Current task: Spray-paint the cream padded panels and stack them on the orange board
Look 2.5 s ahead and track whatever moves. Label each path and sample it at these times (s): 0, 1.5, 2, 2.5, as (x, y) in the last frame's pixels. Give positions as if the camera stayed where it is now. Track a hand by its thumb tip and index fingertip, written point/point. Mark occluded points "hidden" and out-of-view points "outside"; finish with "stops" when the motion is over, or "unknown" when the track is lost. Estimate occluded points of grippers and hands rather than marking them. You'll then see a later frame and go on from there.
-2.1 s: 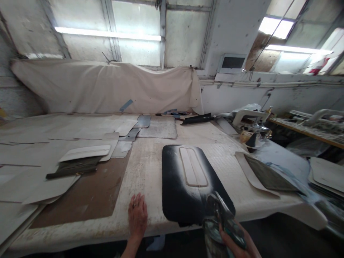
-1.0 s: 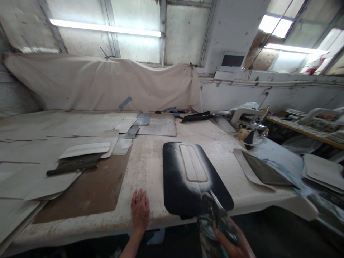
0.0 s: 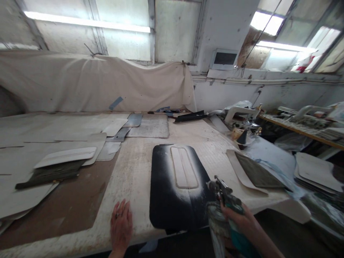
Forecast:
metal spray gun with teal grip: (223, 211) (190, 157) (186, 157) (190, 165)
right hand: (221, 205)/(222, 210) (184, 143)/(185, 144) (179, 144)/(180, 145) (185, 154)/(185, 155)

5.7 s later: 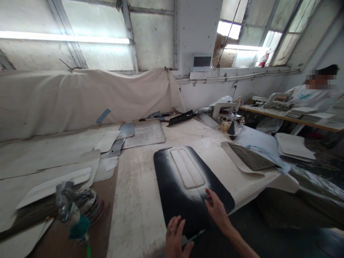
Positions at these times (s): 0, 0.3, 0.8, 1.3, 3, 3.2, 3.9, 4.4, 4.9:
cream padded panel with olive fabric: (187, 168) (187, 168) (187, 168) (187, 168) (187, 168) (181, 161) (182, 164) (180, 161) (175, 154)
black masking sheet: (175, 196) (177, 194) (176, 194) (176, 188) (164, 172) (164, 173) (162, 175) (161, 172) (156, 170)
left hand: (190, 243)/(183, 222) (204, 229)/(197, 208) (194, 207)/(196, 204) (174, 181)/(174, 184) (159, 161)/(159, 162) (163, 164)/(164, 164) (165, 177)/(168, 177) (159, 170)/(160, 172) (153, 159)/(152, 161)
right hand: (208, 199)/(206, 189) (221, 201)/(217, 194) (221, 201)/(218, 194) (227, 202)/(216, 194) (202, 179)/(199, 175) (187, 171)/(183, 168) (186, 170)/(183, 171) (182, 168)/(181, 165) (173, 158)/(175, 151)

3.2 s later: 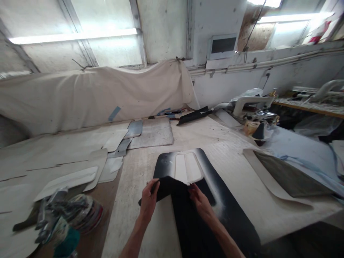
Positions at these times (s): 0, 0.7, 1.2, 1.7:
cream padded panel with olive fabric: (188, 169) (190, 173) (188, 169) (182, 161)
black masking sheet: (166, 185) (161, 186) (161, 182) (157, 179)
left hand: (160, 183)/(162, 181) (162, 202)/(166, 200) (155, 191)/(157, 190) (148, 176)/(149, 175)
right hand: (192, 192)/(189, 185) (191, 190)/(188, 189) (187, 186)/(186, 181) (176, 173)/(180, 164)

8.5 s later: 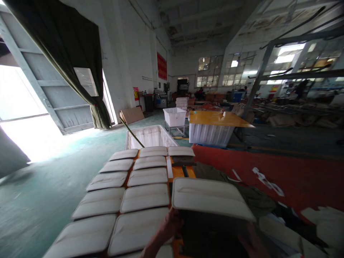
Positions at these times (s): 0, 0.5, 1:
cream padded panel with olive fabric: (211, 201) (184, 158) (182, 158)
left hand: (187, 222)/(183, 211) (174, 167)/(172, 162) (174, 165)/(172, 161)
right hand: (239, 230)/(241, 219) (196, 167)/(197, 163) (192, 165)/(194, 161)

